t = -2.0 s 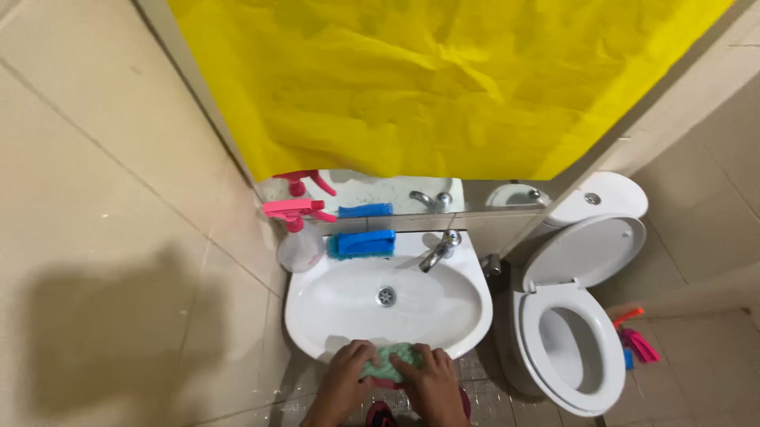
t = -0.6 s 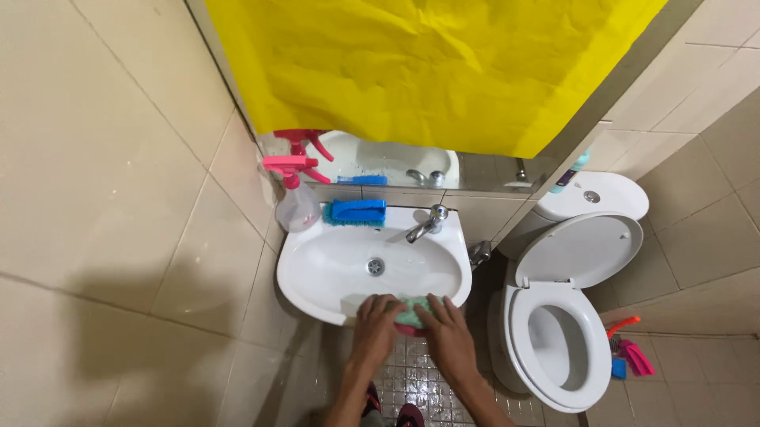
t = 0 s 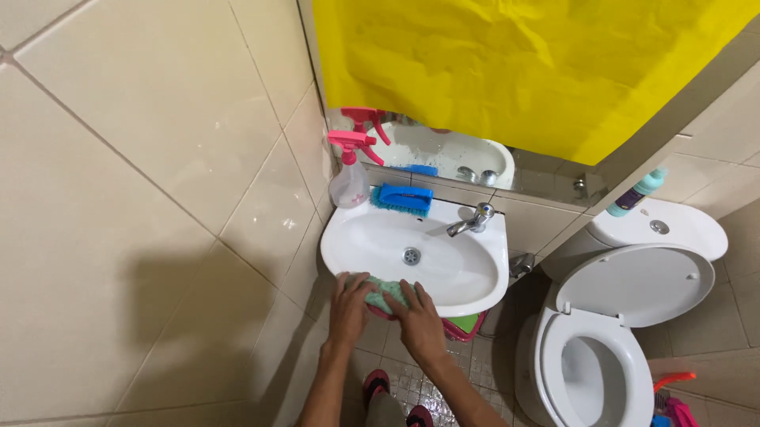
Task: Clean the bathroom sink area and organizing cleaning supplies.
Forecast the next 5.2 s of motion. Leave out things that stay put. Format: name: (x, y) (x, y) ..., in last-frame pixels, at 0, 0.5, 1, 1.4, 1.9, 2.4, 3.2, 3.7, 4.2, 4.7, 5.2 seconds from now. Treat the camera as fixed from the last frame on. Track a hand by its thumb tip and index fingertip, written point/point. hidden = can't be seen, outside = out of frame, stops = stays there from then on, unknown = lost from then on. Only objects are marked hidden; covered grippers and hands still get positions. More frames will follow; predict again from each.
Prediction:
green and red cleaning cloth: (385, 297) (454, 312) (388, 297) (359, 290) (416, 306) (394, 298) (368, 292) (417, 298) (450, 290) (459, 274) (460, 260)
left hand: (361, 309)/(373, 290) (426, 319)/(446, 302) (363, 306)/(379, 290) (335, 307)/(349, 280) (390, 324)/(410, 300) (368, 313)/(387, 291) (363, 296)/(362, 285) (406, 300)/(410, 290) (441, 300)/(429, 282) (451, 285)/(430, 264) (441, 254)/(422, 241)
right hand: (406, 317)/(384, 293) (479, 337)/(456, 301) (401, 320)/(385, 289) (370, 314)/(355, 280) (417, 327)/(414, 300) (401, 320)/(391, 292) (380, 306)/(374, 285) (433, 307)/(428, 295) (469, 294)/(462, 281) (479, 284)/(484, 266) (480, 271)/(504, 264)

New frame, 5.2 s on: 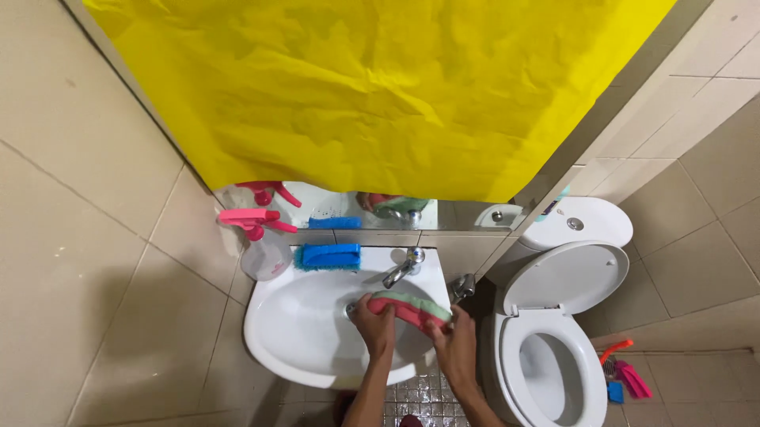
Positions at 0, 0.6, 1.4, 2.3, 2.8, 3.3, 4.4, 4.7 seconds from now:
green and red cleaning cloth: (410, 310) (407, 298) (337, 288) (348, 289) (389, 293) (371, 296) (380, 299) (383, 308)
left hand: (390, 305)/(369, 294) (384, 285)/(361, 276) (319, 290)/(312, 291) (322, 294)/(322, 292) (364, 287)/(362, 286) (349, 287)/(339, 287) (331, 265)/(311, 271) (343, 272)/(307, 268)
right hand: (431, 322)/(454, 306) (425, 308)/(418, 319) (357, 287)/(358, 288) (373, 287)/(375, 297) (415, 296)/(411, 305) (401, 299)/(401, 310) (410, 308)/(405, 316) (415, 308)/(409, 315)

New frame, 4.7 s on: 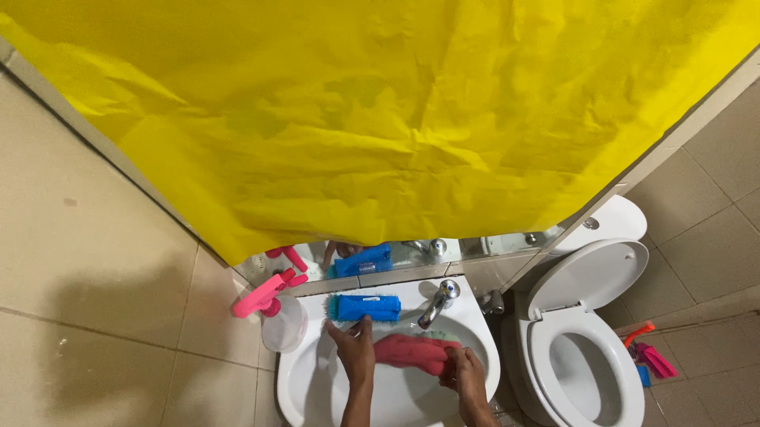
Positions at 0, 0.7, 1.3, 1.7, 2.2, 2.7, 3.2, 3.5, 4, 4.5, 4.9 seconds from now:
green and red cleaning cloth: (418, 351) (424, 324) (408, 318) (440, 304) (458, 274) (451, 278) (467, 278) (461, 281) stops
blue scrub brush: (365, 308) (368, 306) (357, 305) (360, 311) (368, 300) (368, 300) (372, 297) (368, 294) (361, 294) (376, 298) (359, 299)
left hand: (368, 319)/(327, 319) (366, 326)/(333, 322) (356, 328)/(327, 323) (359, 326)/(351, 328) (448, 303)/(444, 277) (444, 305)/(442, 278) (406, 317)/(397, 290) (371, 316)/(362, 283) (363, 326)/(358, 286) (380, 326)/(374, 288) (360, 336)/(352, 293)
right hand: (452, 347)/(446, 354) (470, 325)/(457, 330) (451, 314)/(448, 323) (488, 306)/(480, 308) (498, 276)/(497, 277) (488, 299)/(475, 277) (468, 306)/(452, 281) (419, 322)/(396, 295) (389, 327)/(378, 288) (398, 333)/(395, 291) (373, 338)/(373, 292)

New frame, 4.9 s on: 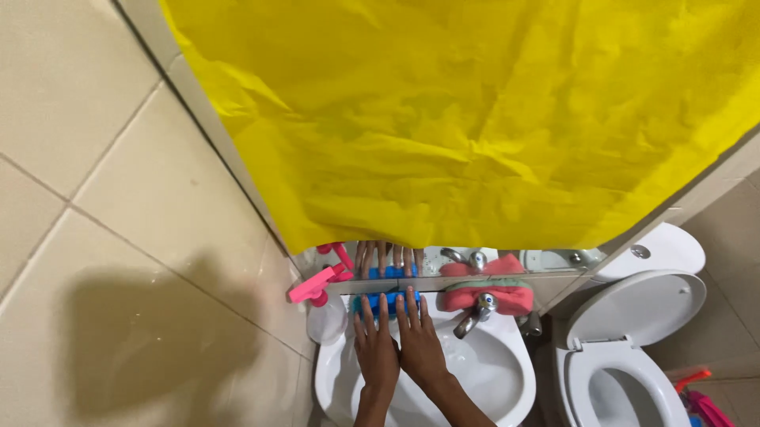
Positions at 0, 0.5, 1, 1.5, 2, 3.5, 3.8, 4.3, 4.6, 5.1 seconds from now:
blue scrub brush: (387, 305) (407, 303) (385, 304) (396, 308) (399, 305) (388, 310) (384, 311) (396, 309) stops
left hand: (385, 339)/(381, 297) (406, 339)/(403, 296) (384, 339)/(379, 297) (397, 345)/(388, 301) (398, 341)/(393, 299) (393, 340)/(395, 302) (389, 337)/(392, 301) (398, 340)/(404, 302) stops
right hand: (398, 343)/(401, 298) (415, 343)/(423, 296) (397, 342)/(400, 299) (406, 348)/(411, 301) (411, 340)/(418, 300) (402, 346)/(406, 303) (402, 343)/(404, 304) (405, 345)/(415, 303) stops

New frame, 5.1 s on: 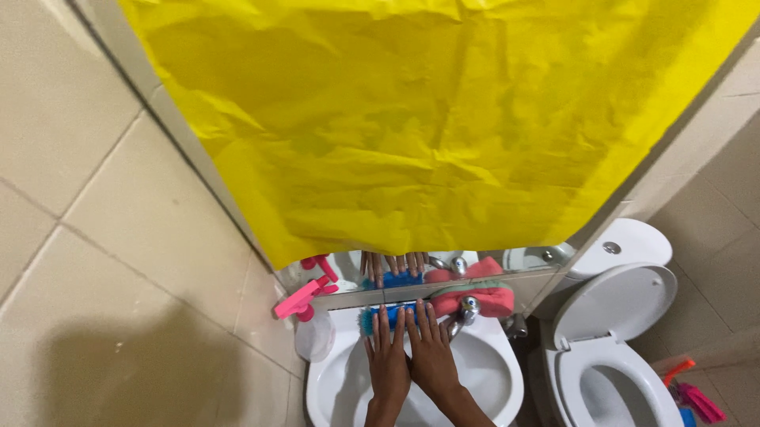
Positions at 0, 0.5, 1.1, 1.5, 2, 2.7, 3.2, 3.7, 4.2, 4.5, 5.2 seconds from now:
left hand: (400, 346)/(400, 309) (394, 345)/(396, 307) (397, 343)/(396, 305) (394, 343)/(393, 304) (397, 345)/(396, 308) (412, 333)/(407, 306) (402, 334)/(398, 307) (405, 335)/(399, 305) (391, 356)/(393, 307) (406, 354)/(407, 305) (376, 344)/(370, 309)
right hand: (404, 353)/(411, 309) (403, 350)/(408, 309) (403, 346)/(408, 305) (401, 345)/(405, 304) (406, 350)/(407, 308) (414, 332)/(419, 307) (405, 333)/(412, 307) (408, 336)/(412, 305) (419, 351)/(406, 309) (423, 353)/(418, 305) (410, 342)/(399, 303)

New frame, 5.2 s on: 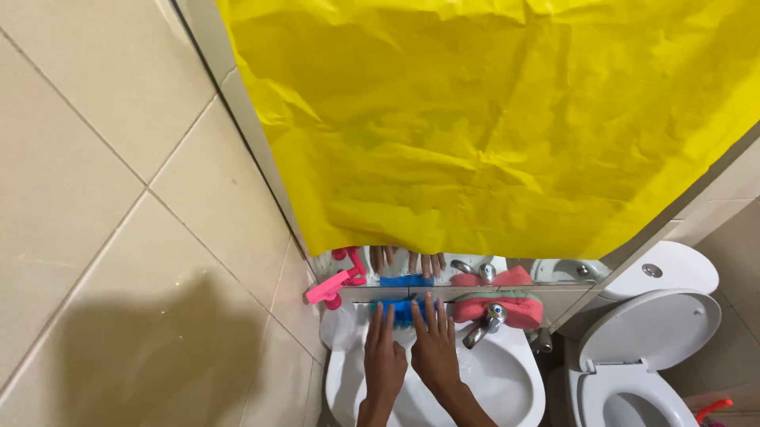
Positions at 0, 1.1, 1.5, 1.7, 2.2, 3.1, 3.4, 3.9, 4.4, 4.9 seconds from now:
clear spray bottle with pink trigger: (336, 312) (353, 327) (385, 370) (401, 388) (417, 419) outside outside outside outside outside
left hand: (391, 343)/(388, 307) (352, 344)/(348, 316) (401, 365)/(373, 335) (412, 367)/(375, 332) (380, 378)/(397, 353) (412, 411)/(392, 394) (412, 408)/(392, 395) (410, 399)/(401, 398) (409, 399)/(400, 405) (407, 403)/(394, 401)
right hand: (425, 344)/(417, 304) (357, 344)/(368, 286) (375, 358)/(375, 318) (386, 362)/(379, 334) (412, 422)/(409, 371) outside outside outside outside outside

